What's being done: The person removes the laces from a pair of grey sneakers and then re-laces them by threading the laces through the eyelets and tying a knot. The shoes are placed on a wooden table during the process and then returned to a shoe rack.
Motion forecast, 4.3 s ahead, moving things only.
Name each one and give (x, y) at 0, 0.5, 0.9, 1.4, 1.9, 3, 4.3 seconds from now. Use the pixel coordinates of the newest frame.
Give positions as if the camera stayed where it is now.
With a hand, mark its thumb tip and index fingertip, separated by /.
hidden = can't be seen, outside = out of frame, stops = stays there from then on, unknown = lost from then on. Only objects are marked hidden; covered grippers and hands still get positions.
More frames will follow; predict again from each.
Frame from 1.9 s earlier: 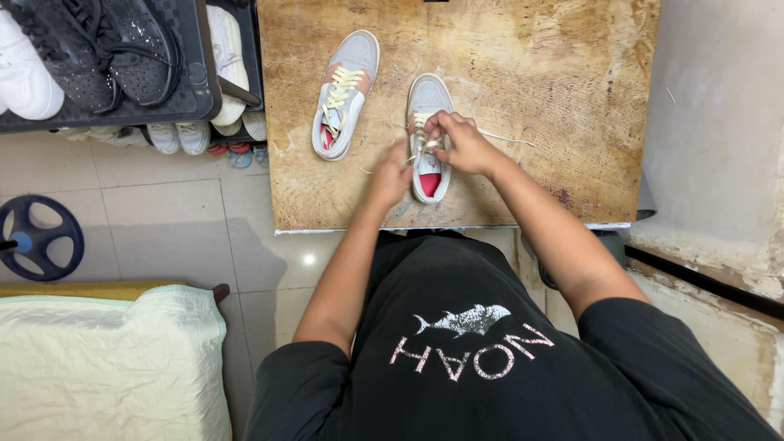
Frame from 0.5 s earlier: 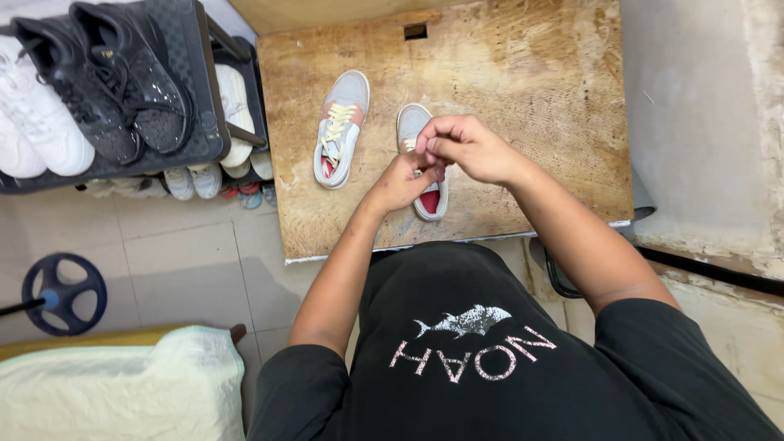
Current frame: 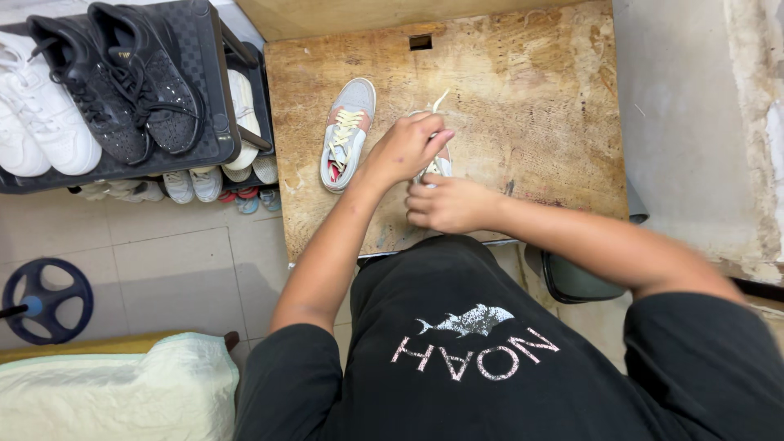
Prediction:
grey and pink sneaker: (437, 167) (429, 174) (421, 166) (426, 173) (422, 178) (423, 169) (405, 134)
cream shoelace: (429, 165) (420, 160) (419, 162) (418, 166) (419, 173) (422, 165) (404, 126)
left hand: (450, 134)/(438, 132) (419, 123)/(406, 130) (404, 153)/(397, 160) (391, 140)/(381, 149) (397, 168)/(388, 183) (415, 186)/(410, 184) (366, 161)/(361, 145)
right hand: (428, 221)/(421, 213) (440, 187)/(446, 182) (442, 196)/(442, 192) (436, 202)/(430, 199) (440, 164)/(434, 161) (434, 179)/(430, 171) (413, 187)/(407, 185)

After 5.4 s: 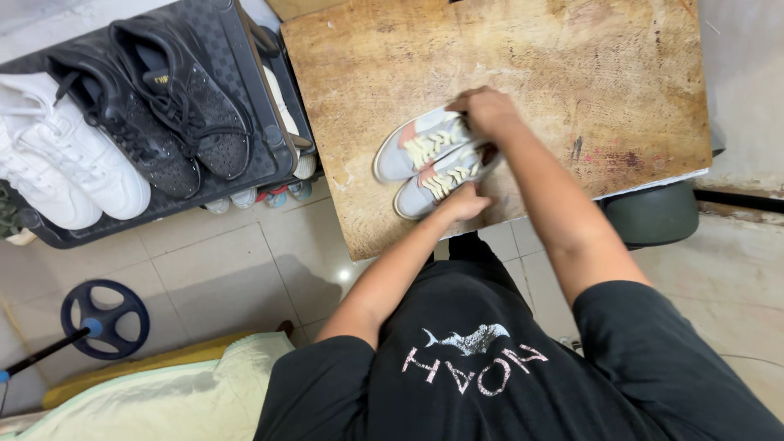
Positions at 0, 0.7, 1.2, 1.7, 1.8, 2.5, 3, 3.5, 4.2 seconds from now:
grey and pink sneaker: (443, 180) (460, 190) (508, 309) outside outside (271, 418) (273, 308) (311, 201) (332, 178)
grey and pink sneaker: (423, 143) (432, 160) (467, 296) outside outside (237, 427) (259, 299) (294, 203) (308, 184)
cream shoelace: (428, 146) (427, 156) (456, 240) (392, 334) (367, 346) (303, 316) (314, 246) (338, 179) (354, 162)
left hand: (493, 199)/(479, 188) (399, 173)/(385, 164) (442, 285)/(435, 268) (395, 382)/(382, 362) (374, 395)/(363, 375) (304, 352)/(307, 343) (312, 278)/(313, 272) (339, 208)/(338, 203) (354, 179)/(348, 171)
right hand: (474, 124)/(452, 109) (444, 220)/(444, 218) (495, 298)/(504, 276) (449, 388)/(452, 353) (424, 399)/(428, 362) (344, 346)/(361, 325) (343, 279)/(356, 272) (371, 205)/(374, 198) (388, 174)/(390, 171)

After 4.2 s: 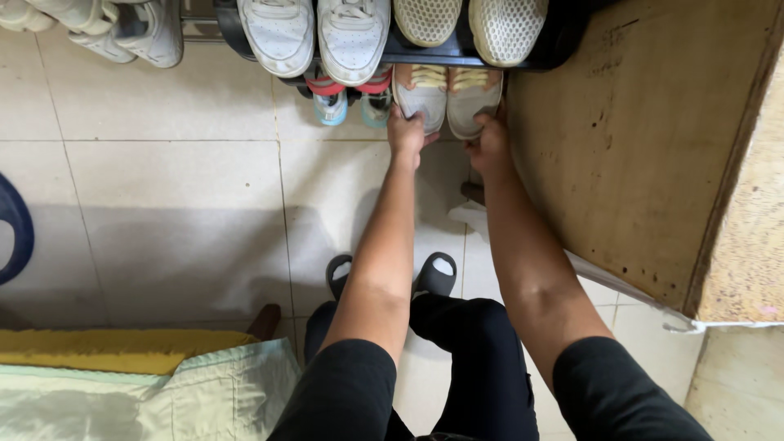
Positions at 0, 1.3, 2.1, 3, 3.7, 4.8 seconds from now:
left hand: (422, 113)/(407, 96) (286, 308)/(245, 265) unknown
right hand: (479, 116)/(480, 112) (554, 300)/(536, 252) (452, 412)/(482, 191) unknown

